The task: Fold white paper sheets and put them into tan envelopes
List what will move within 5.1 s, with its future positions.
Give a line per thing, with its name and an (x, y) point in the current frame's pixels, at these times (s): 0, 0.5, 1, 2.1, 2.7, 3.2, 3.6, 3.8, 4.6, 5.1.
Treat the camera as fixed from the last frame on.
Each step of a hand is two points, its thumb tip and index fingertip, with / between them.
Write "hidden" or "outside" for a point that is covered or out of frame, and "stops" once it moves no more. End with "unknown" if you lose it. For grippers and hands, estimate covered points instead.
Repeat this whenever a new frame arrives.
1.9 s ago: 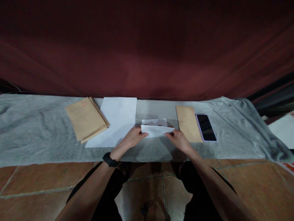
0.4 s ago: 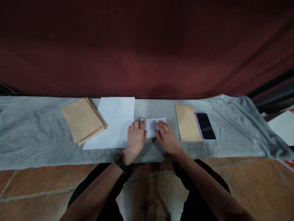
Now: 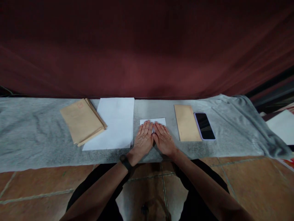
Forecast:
left hand: (151, 135)/(153, 124) (154, 136)/(151, 124) (153, 134)/(155, 123) (155, 134)/(153, 123) (150, 131)/(149, 121) (150, 131)/(144, 120) (160, 141)/(158, 128) (159, 143)/(156, 129) (145, 139)/(153, 132) (147, 138)/(153, 131)
right hand: (154, 135)/(153, 126) (161, 129)/(163, 120) (153, 131)/(154, 121) (158, 128)/(159, 118) (156, 131)/(157, 121) (159, 131)/(163, 120) (160, 131)/(164, 121) (161, 131)/(165, 120) (167, 130)/(166, 128) (168, 131)/(167, 129)

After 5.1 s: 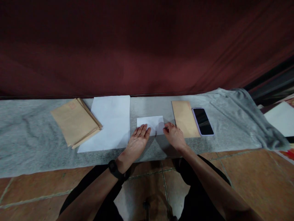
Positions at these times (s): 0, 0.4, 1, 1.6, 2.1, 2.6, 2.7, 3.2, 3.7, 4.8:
left hand: (145, 137)/(150, 129) (152, 133)/(152, 122) (152, 131)/(148, 119) (154, 131)/(151, 121) (153, 133)/(153, 123) (151, 134)/(154, 122) (152, 133)/(154, 121) (154, 133)/(154, 122) (154, 133)/(155, 122) (147, 126)/(144, 118)
right hand: (166, 129)/(164, 127) (152, 129)/(152, 121) (155, 128)/(158, 117) (156, 127)/(160, 117) (158, 127)/(161, 117) (151, 128)/(151, 120) (152, 128)/(152, 120) (155, 126)/(155, 117) (157, 125)/(160, 116) (157, 128)/(159, 117)

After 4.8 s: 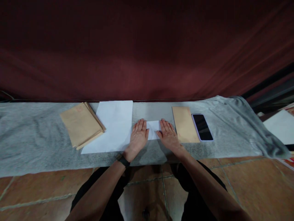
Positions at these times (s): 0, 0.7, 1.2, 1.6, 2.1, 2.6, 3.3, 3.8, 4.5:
folded white paper sheet: (152, 130) (152, 130) (155, 117) (153, 130) stops
left hand: (148, 130)/(145, 122) (147, 126)/(146, 122) (148, 124)/(150, 125) (140, 139)/(148, 138) (140, 140)/(148, 140) (142, 140)/(149, 140) (150, 138)/(153, 129) (156, 135)/(149, 124) (151, 134)/(143, 124)
right hand: (158, 132)/(160, 122) (159, 130)/(160, 120) (176, 118)/(169, 113) (164, 125)/(159, 124) (154, 134)/(149, 128) (151, 134)/(150, 126) (153, 136)/(152, 125) (155, 135)/(155, 125) (157, 135)/(161, 125)

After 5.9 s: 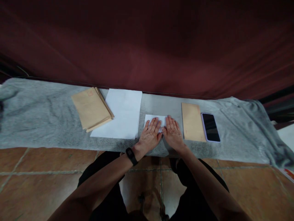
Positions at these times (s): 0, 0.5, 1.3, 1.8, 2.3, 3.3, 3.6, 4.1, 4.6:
right hand: (163, 129)/(166, 118) (165, 127)/(169, 118) (157, 128)/(158, 119) (159, 129)/(163, 118) (161, 129)/(167, 119) (158, 129)/(162, 119) (160, 129)/(165, 118) (162, 129)/(169, 119) (163, 131)/(169, 120)

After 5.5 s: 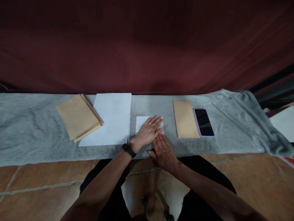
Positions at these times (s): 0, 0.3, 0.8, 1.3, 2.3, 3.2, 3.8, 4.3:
right hand: (148, 151)/(152, 138) (148, 151)/(152, 138) (164, 128)/(160, 126) (158, 128)/(158, 119) (152, 129)/(155, 118) (151, 133)/(155, 121) (152, 134)/(158, 122) (154, 134)/(159, 122)

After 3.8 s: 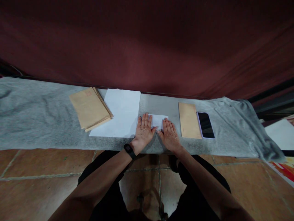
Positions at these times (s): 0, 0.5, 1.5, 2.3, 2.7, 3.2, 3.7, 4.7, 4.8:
folded white paper sheet: (156, 124) (156, 123) (156, 123) (160, 113) (156, 122) (157, 126) stops
left hand: (156, 127)/(151, 116) (152, 128)/(148, 117) (156, 129)/(152, 118) (156, 127)/(164, 116) (158, 129)/(164, 121) (158, 135)/(162, 127) (163, 137)/(162, 127) (155, 130)/(150, 119) (155, 131)/(151, 119)
right hand: (158, 131)/(163, 121) (159, 131)/(165, 121) (164, 124)/(164, 116) (172, 113)/(170, 113) (167, 127)/(162, 127) (169, 132)/(161, 127) (163, 128)/(160, 122) (159, 132)/(165, 121) (160, 132)/(165, 121)

